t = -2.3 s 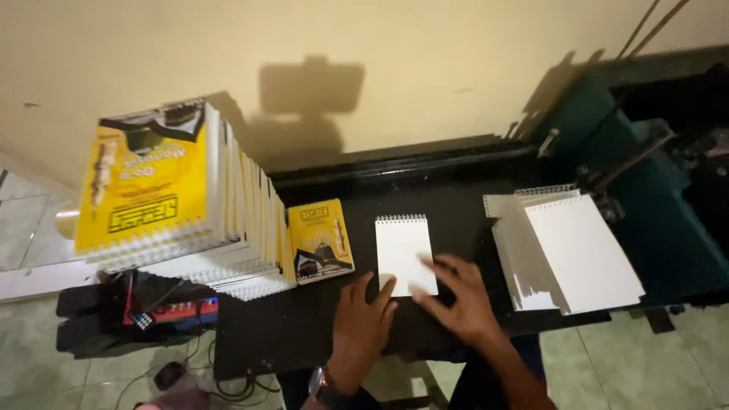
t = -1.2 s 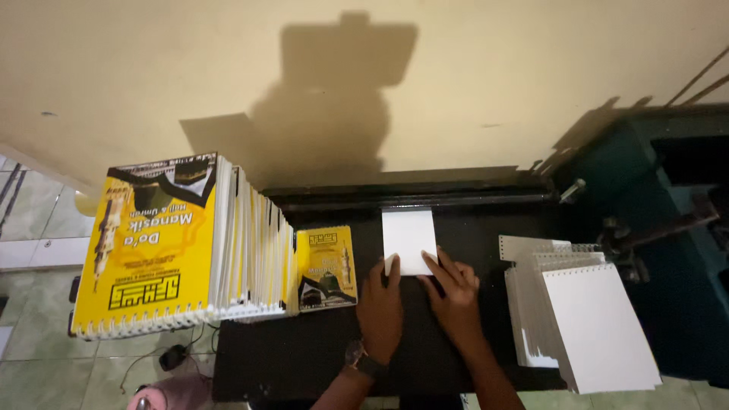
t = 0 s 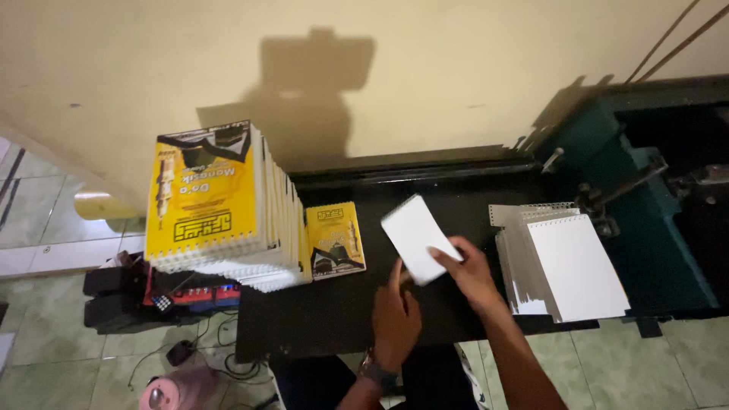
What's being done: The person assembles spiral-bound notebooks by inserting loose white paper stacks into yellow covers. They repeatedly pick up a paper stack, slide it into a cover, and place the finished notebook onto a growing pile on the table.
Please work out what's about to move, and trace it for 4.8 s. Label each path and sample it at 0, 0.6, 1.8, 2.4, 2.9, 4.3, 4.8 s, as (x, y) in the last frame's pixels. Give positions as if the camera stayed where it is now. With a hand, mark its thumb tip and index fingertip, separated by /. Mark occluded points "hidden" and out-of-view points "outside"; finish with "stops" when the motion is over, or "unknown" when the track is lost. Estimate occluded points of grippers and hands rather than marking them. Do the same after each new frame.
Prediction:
spiral notebook with yellow cover: (419, 239) (437, 330) (451, 318) (445, 294) (457, 295) (400, 334) (405, 317)
left hand: (410, 301)/(401, 265) (390, 337)/(391, 313) (407, 328)/(407, 325) (414, 317)/(406, 317) (427, 285)/(417, 274) (377, 352)/(385, 331) (385, 320)/(385, 306)
right hand: (434, 257)/(434, 254) (457, 337)/(458, 319) (470, 323)/(475, 315) (467, 298)/(468, 290) (483, 306)/(482, 293) (423, 305)/(420, 303) (418, 289)/(416, 294)

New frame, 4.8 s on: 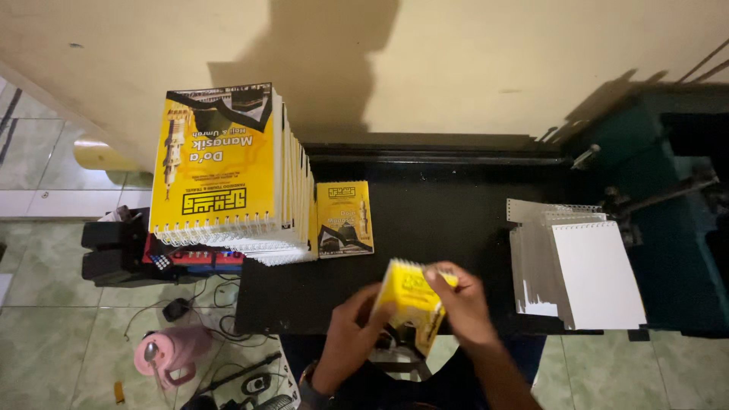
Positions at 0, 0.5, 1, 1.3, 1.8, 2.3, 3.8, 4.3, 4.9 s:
spiral notebook with yellow cover: (412, 307) (359, 221) (339, 218) (342, 216) stops
spiral notebook with yellow cover: (598, 274) (598, 274) (598, 274) (598, 274) (598, 274) (588, 279) (423, 272) (427, 241) (427, 197)
left hand: (394, 312)/(395, 296) (335, 295)/(343, 283) (340, 284)/(332, 253) (335, 270)/(338, 251) (333, 288)/(331, 263) (372, 300)/(363, 277) (424, 315)/(412, 285) (411, 288)/(417, 264) (420, 237)/(417, 215)
right hand: (429, 282)/(426, 285) (370, 233)/(368, 226) (341, 254)/(372, 220) (355, 236)/(375, 211) (384, 248)/(403, 217) (560, 304)/(564, 272) (435, 249)/(445, 218) (439, 288)/(441, 267) (442, 237)/(438, 215)

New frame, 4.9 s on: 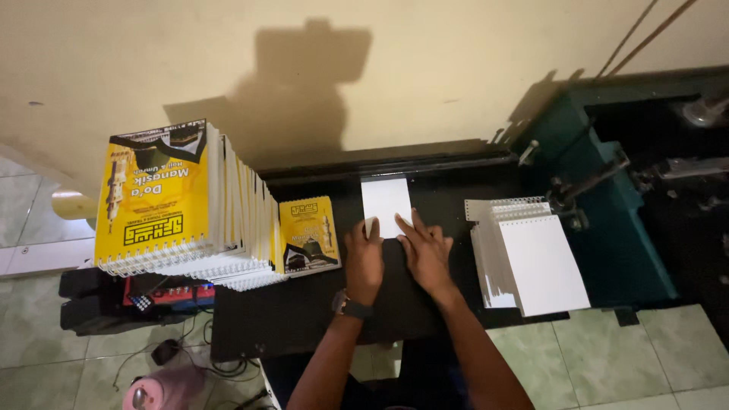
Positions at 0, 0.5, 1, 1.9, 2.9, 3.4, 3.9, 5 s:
spiral notebook with yellow cover: (386, 207) (387, 207) (385, 205) (386, 209) (421, 277) (415, 278) (422, 272) (368, 306)
left hand: (383, 247)/(378, 226) (380, 244)/(380, 228) (381, 244)/(381, 229) (386, 250)/(380, 231) (382, 277)/(385, 261) (380, 287)/(364, 291) (381, 291)/(372, 289) (356, 292)/(390, 286)
right hand: (402, 244)/(396, 224) (402, 244)/(396, 223) (401, 243)/(396, 223) (401, 239)/(417, 231) (444, 279)/(445, 269) (434, 282)/(440, 274) (444, 274)/(446, 260) (399, 323)/(414, 318)

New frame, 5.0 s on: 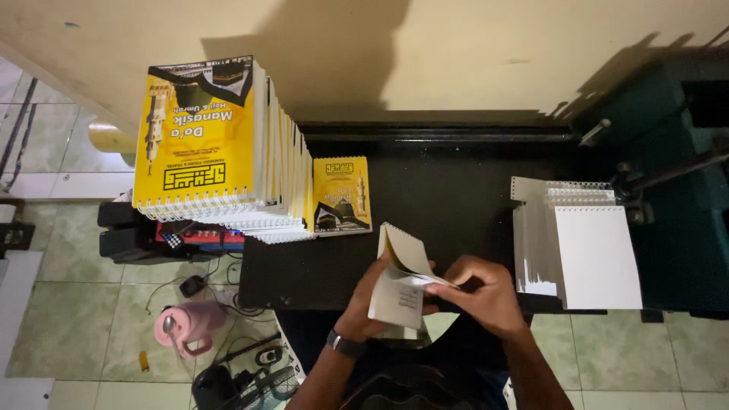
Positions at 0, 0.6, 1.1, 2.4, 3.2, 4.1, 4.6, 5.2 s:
spiral notebook with yellow cover: (401, 277) (400, 291) (415, 297) (341, 190) hidden hidden hidden hidden
small stack of yellow notebooks: (342, 198) (342, 198) (342, 198) (342, 198) (410, 243) (399, 241) (343, 193) (343, 195)
left hand: (388, 261)/(423, 259) (388, 275)/(432, 278) (370, 270)/(406, 287) (335, 272)/(338, 261) (402, 273)/(387, 232) (387, 282)/(361, 235) (324, 278)/(317, 263) (332, 278)/(329, 263)
right hand: (432, 299)/(448, 296) (487, 236)/(485, 235) (452, 283)/(447, 269) (345, 194)/(351, 200) (419, 273)/(421, 238) (405, 278)/(417, 249) (346, 201)/(355, 203) (342, 209)/(359, 204)

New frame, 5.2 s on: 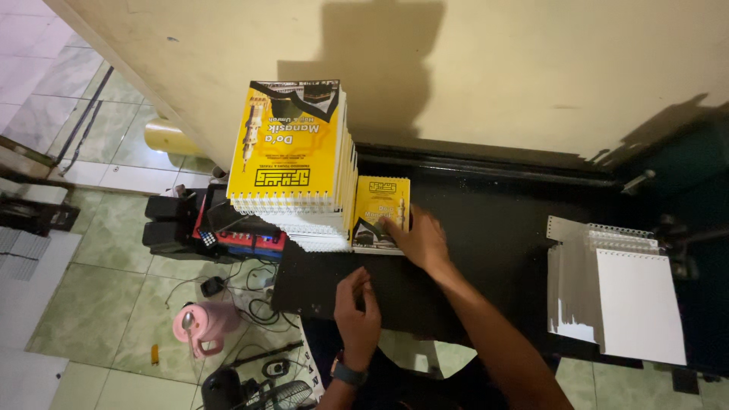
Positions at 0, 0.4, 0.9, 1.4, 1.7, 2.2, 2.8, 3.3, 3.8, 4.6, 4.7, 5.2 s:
spiral notebook with yellow cover: (640, 305) (640, 305) (640, 305) (640, 305) (642, 299) (511, 312) (469, 308) (464, 279) (463, 266) (468, 206) stops
left hand: (367, 292)/(365, 277) (277, 265)/(276, 247) (274, 208)/(268, 204) (288, 246)/(287, 256) (317, 287)/(291, 281) (492, 307)/(483, 280) (449, 299)/(445, 276) (450, 288)/(442, 260) (445, 313)/(446, 286) (458, 239)/(456, 216) (458, 237)/(458, 214) (449, 244)/(454, 221)
right hand: (383, 226)/(398, 224) (406, 205)/(399, 205) (410, 206)/(409, 186) (521, 265)/(539, 242) (565, 309)/(648, 286) (533, 337)/(527, 315) (481, 287)/(475, 271) (482, 257)/(474, 248) (481, 297)/(491, 269) (474, 246)/(481, 227) stops

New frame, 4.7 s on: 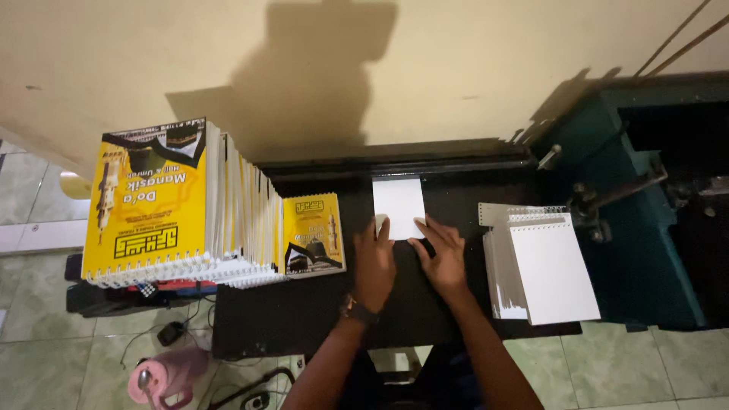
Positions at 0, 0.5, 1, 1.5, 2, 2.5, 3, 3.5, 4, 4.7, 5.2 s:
spiral notebook with yellow cover: (399, 208) (397, 210) (398, 209) (399, 208) (432, 238) (434, 303) (427, 307) (437, 299) (437, 292) (392, 299) (383, 327)
left hand: (394, 243)/(390, 220) (388, 250)/(388, 226) (392, 248)/(381, 220) (391, 258)/(387, 223) (404, 291)/(394, 261) (392, 292)/(393, 276) (391, 303)/(386, 286) (403, 298)/(391, 289) (403, 297)/(393, 287) (377, 279)/(420, 283) (367, 302)/(412, 309)
right hand: (413, 247)/(416, 228) (413, 250)/(416, 230) (412, 248)/(416, 230) (414, 230)/(430, 215) (446, 247)/(452, 241) (447, 309)/(457, 296) (442, 306)/(453, 302) (454, 301)/(467, 300) (454, 297)/(467, 298) (390, 371)/(388, 331) (473, 271)/(492, 261)

